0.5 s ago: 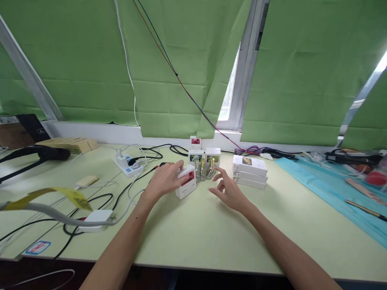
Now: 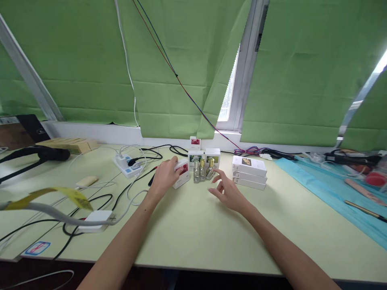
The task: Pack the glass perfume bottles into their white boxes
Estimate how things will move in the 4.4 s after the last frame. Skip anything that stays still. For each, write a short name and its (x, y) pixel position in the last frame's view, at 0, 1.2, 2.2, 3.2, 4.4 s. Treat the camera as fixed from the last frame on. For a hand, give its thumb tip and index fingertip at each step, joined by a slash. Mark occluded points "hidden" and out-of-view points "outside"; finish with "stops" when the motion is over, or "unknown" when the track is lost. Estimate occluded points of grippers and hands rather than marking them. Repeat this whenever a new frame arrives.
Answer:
white perfume box with red picture: (182, 174) (189, 165) (196, 160) stops
left hand: (181, 168)/(178, 166) (184, 166)/(189, 156) (191, 165)/(194, 153) (202, 172)/(193, 163) (208, 175)/(203, 165)

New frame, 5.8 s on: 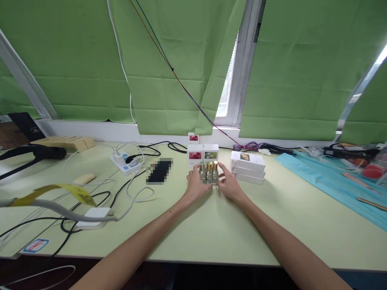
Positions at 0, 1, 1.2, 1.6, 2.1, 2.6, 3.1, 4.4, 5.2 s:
glass perfume bottle with silver cap: (203, 174) (199, 172) (197, 171) (196, 170) (195, 169) (195, 168) (192, 164) (193, 169) (193, 169)
left hand: (211, 186)/(202, 167) (208, 181)/(203, 167) (206, 180)/(202, 167) (202, 179)/(200, 164) (201, 177)/(196, 165) (201, 177)/(196, 165) (200, 164)/(193, 156) (224, 199)/(224, 203) (223, 203)/(223, 206)
right hand: (219, 182)/(216, 163) (210, 184)/(212, 167) (206, 184)/(211, 169) (207, 181)/(211, 167) (209, 179)/(210, 167) (212, 180)/(211, 167) (216, 179)/(213, 164) (235, 161)/(233, 155) (238, 165)/(252, 150)

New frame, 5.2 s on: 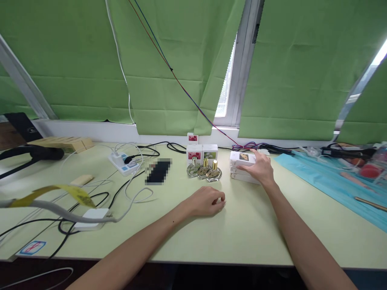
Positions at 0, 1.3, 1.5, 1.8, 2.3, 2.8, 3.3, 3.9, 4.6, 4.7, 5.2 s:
white perfume box with dark yellow picture: (247, 160) (244, 153) (238, 152) (219, 160) (207, 171) (213, 182) (214, 184) (215, 185) (214, 187) (214, 187) (220, 190)
left hand: (222, 203)/(222, 206) (225, 203)/(223, 206) (226, 192)/(225, 192) (200, 162)/(209, 165) (194, 158)/(198, 159) (204, 167)/(205, 162) (205, 166)/(212, 168) (216, 178)/(215, 167) (212, 188)/(212, 169) (212, 189)/(211, 170) (212, 192)/(210, 177)
right hand: (238, 165)/(251, 150) (243, 155)/(252, 145) (239, 155)/(248, 144) (225, 165)/(230, 151) (207, 184)/(215, 159) (206, 185)/(219, 153) (206, 187)/(216, 156) (208, 189)/(216, 162) (206, 199)/(214, 169) (206, 199)/(213, 170) (208, 197)/(214, 175)

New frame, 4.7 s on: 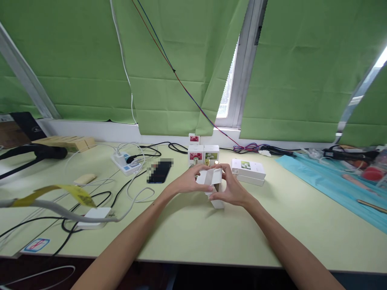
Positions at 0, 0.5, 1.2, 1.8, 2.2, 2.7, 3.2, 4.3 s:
glass perfume bottle with gold cap: (216, 174) (216, 174) (216, 174) (216, 172) (213, 175) (209, 177) (201, 184) (202, 185)
white perfume box with dark yellow picture: (215, 188) (221, 190) (235, 192) (235, 193) (235, 192) (235, 193) (235, 192) (231, 191)
left hand: (213, 189)/(213, 171) (213, 192)/(211, 177) (211, 177)/(220, 165) (213, 175)/(220, 165) (214, 174)/(217, 167) (212, 173)/(212, 170) (205, 172)/(200, 175) (203, 174)/(204, 177)
right hand: (207, 199)/(215, 171) (209, 197)/(216, 176) (223, 200)/(225, 180) (223, 201)/(225, 180) (224, 201)/(225, 181) (223, 201)/(225, 181) (223, 201)/(224, 181) (220, 201)/(220, 180)

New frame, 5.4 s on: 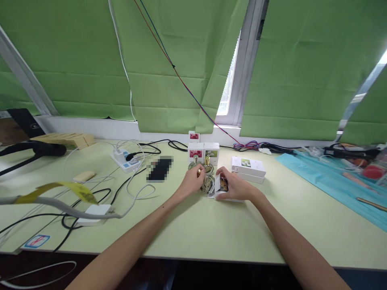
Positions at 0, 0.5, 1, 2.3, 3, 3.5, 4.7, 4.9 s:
left hand: (203, 171)/(205, 175) (205, 173)/(204, 176) (206, 175)/(206, 176) (209, 175)/(205, 180) (210, 177)/(202, 179) (212, 182)/(205, 182) stops

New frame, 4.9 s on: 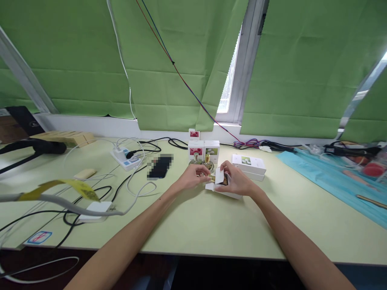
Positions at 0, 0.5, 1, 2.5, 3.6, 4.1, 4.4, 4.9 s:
white perfume box with dark yellow picture: (228, 184) (228, 185) (228, 185) (225, 186) (220, 182) (214, 182) stops
left hand: (213, 179)/(210, 177) (213, 179)/(211, 177) (215, 180)/(210, 176) (215, 183)/(212, 174) (210, 161)/(208, 166) (206, 159)/(209, 161) (207, 160)/(209, 158) (209, 162)/(211, 160)
right hand: (216, 190)/(223, 173) (216, 190)/(222, 173) (216, 190)/(222, 173) (214, 191)/(221, 174) (213, 183)/(224, 167) stops

